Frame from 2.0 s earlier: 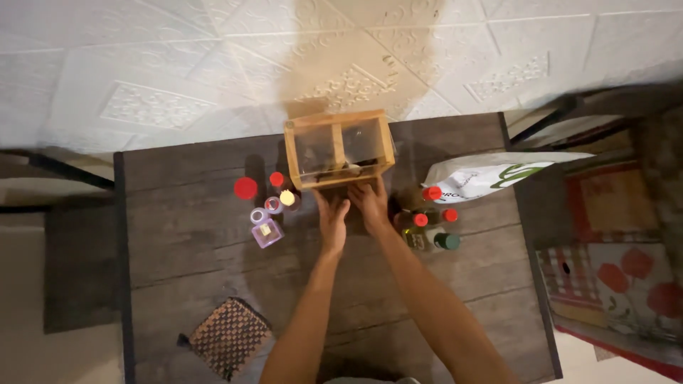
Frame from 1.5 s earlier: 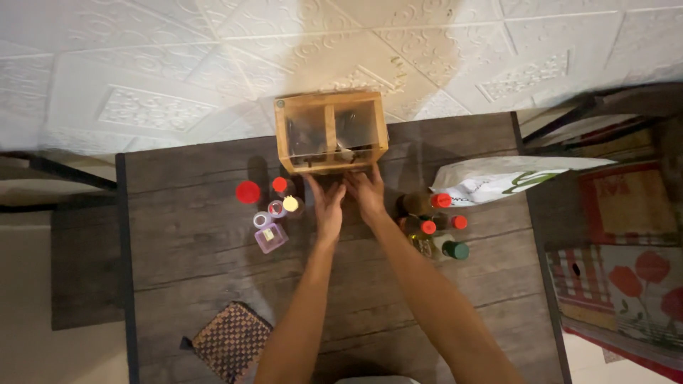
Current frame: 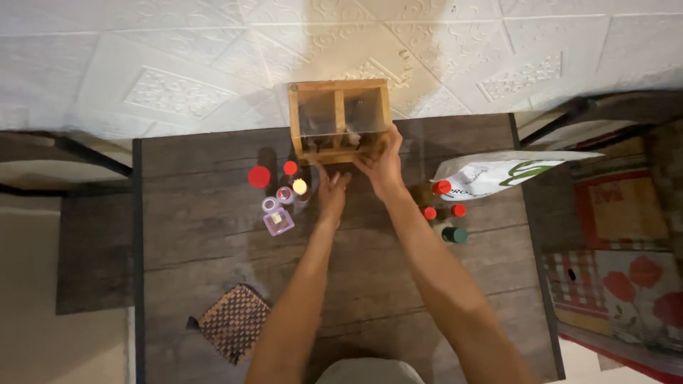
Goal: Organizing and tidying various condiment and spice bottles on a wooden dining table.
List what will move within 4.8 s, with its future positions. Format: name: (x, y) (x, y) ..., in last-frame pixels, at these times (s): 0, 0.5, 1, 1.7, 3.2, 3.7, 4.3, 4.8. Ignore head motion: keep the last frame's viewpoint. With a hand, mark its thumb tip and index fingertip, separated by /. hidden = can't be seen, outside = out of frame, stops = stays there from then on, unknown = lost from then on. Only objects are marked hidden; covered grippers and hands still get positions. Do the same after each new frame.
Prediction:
wooden cutlery box with clear lid: (340, 122) (354, 117) stops
yellow-capped sauce bottle: (301, 190) (301, 190) (294, 179) (296, 134) (289, 147) stops
slim red-capped sauce bottle: (291, 172) (291, 172) (283, 159) (291, 111) (285, 124) stops
small square purple container: (279, 221) (279, 221) (279, 221) (279, 221) (309, 226) (335, 225) (326, 238) (326, 238)
left hand: (348, 176)/(317, 162) (298, 230)/(296, 224) (288, 171)/(288, 149) (288, 126)/(290, 98) (304, 232)/(298, 223) (334, 250)/(329, 236) (403, 264)/(399, 256) (399, 256)/(398, 246)
right hand: (395, 127)/(375, 130) (334, 200)/(338, 184) (305, 194)/(308, 180) (296, 156)/(295, 160) (316, 239)/(318, 223) (367, 259)/(371, 248) (526, 200)/(541, 185) (530, 148)/(530, 136)

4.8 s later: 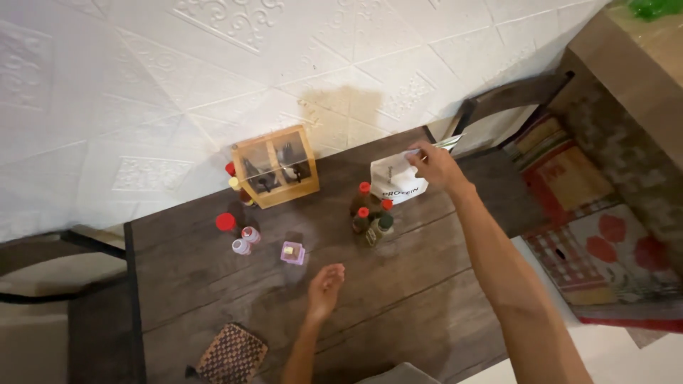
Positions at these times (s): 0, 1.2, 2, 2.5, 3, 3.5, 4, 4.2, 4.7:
white and green protein bag: (406, 173) (130, 222) (101, 247) (101, 245) (100, 237) stops
tall red-capped amber bottle: (362, 198) (362, 198) (362, 198) (362, 198) (362, 198) (362, 198) (362, 198) (336, 225) (321, 199)
left hand: (340, 274)/(340, 266) (169, 364)/(175, 355) (172, 375)/(175, 371) (167, 374)/(169, 370) (164, 355)/(175, 350) (267, 334)/(268, 327) (302, 344)/(284, 330) (304, 344)/(286, 332) (308, 344)/(290, 332)
right hand: (408, 156)/(410, 147) (58, 198)/(85, 195) (46, 234)/(70, 231) (50, 230)/(75, 228) (138, 282)/(135, 260) (356, 294)/(361, 280) (353, 249)/(355, 227) (334, 241)/(332, 210) (318, 192)/(318, 178)

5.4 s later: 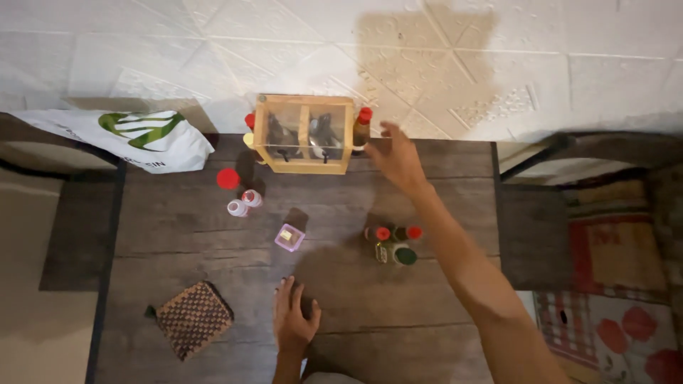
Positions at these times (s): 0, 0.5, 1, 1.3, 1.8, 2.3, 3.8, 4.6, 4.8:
red-capped dark bottle with red label: (377, 234) (376, 226) (374, 193) (378, 146) (380, 127) (389, 130) stops
small red-capped dark sauce bottle: (407, 233) (407, 233) (407, 233) (407, 233) (407, 233) (407, 233) (361, 147) (368, 152) (368, 152)
right hand: (366, 147)/(383, 124) (370, 237)/(377, 222) (374, 190)/(381, 181) (380, 145)/(385, 142) (383, 121)/(386, 120) (395, 186)/(400, 167) (359, 146)/(365, 126) (410, 250)/(415, 219) (381, 269)/(411, 233)

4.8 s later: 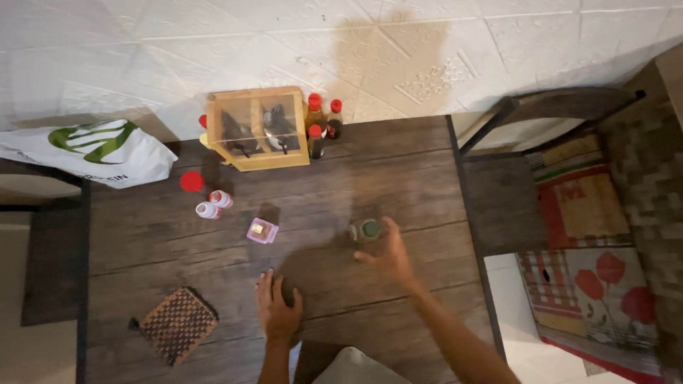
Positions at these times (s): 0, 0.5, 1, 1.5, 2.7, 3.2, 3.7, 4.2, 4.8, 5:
small square purple container: (263, 230) (263, 230) (263, 230) (263, 230) (324, 205) (397, 150) (382, 123) stops
green-capped glass oil bottle: (365, 230) (367, 189) (372, 136) (371, 126) (369, 115) stops
right hand: (357, 255)/(382, 217) (360, 201)/(379, 184) (372, 151)/(382, 133) (371, 142)/(380, 123) (325, 220)/(332, 200) (395, 160)/(406, 141) (383, 135)/(387, 123) (360, 180)/(368, 174) (234, 190)/(232, 168) (211, 182)/(207, 156)

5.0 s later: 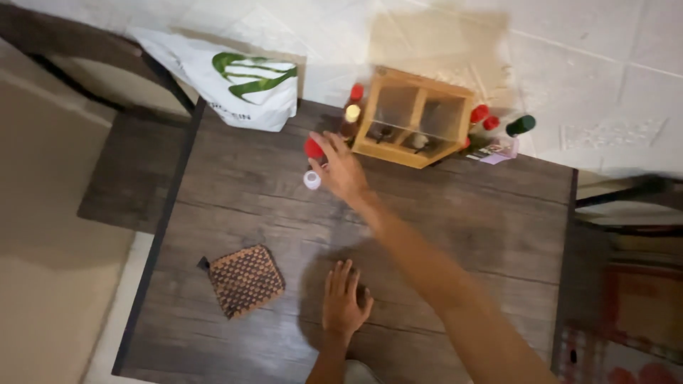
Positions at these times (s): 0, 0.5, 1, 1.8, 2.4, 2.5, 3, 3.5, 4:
jar with wide red lid: (315, 149) (300, 122) (324, 97) (320, 102) stops
small shaker with white top: (312, 180) (312, 180) (312, 180) (305, 182) (419, 187) (445, 187) (501, 162) (517, 142) (500, 151)
small shaker with pink-red top: (322, 179) (322, 179) (322, 179) (312, 171) (415, 172) (432, 172) (515, 173) (534, 148) (548, 146)
right hand: (310, 161)/(314, 132) (303, 128)/(301, 110) (332, 111)/(328, 93) (300, 190)/(300, 172) (414, 189)/(432, 173) (436, 190)/(454, 175) (497, 169)/(519, 158) (505, 153)/(539, 138) (526, 152)/(541, 149)

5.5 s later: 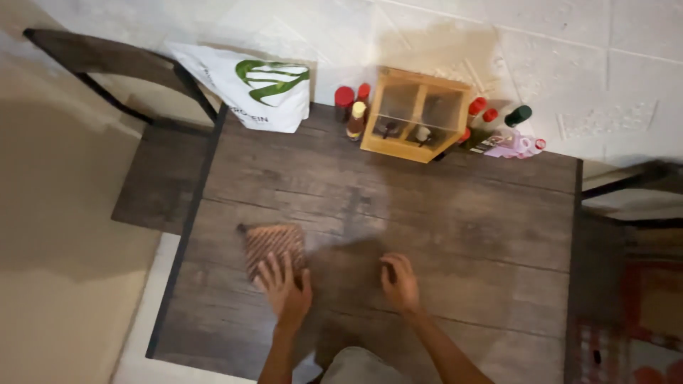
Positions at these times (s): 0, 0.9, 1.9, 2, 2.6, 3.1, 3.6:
white and green protein bag: (256, 90) (263, 99) (226, 107) (231, 104) (258, 90) (236, 84) (236, 84)
brown woven pot holder: (274, 252) (323, 174) (322, 138) (322, 136) (317, 133) (304, 122) (304, 122)
left hand: (305, 271)/(286, 252) (258, 80)/(252, 64) (220, 93)/(215, 90) (231, 92)/(225, 88) (261, 77)/(257, 74) (274, 168)/(260, 148) (335, 257)/(316, 227)
right hand: (385, 268)/(385, 258) (316, 203)/(320, 183) (318, 166)/(322, 148) (319, 166)/(323, 146) (317, 166)/(324, 153) (324, 190)/(329, 168) (353, 248)/(363, 225)

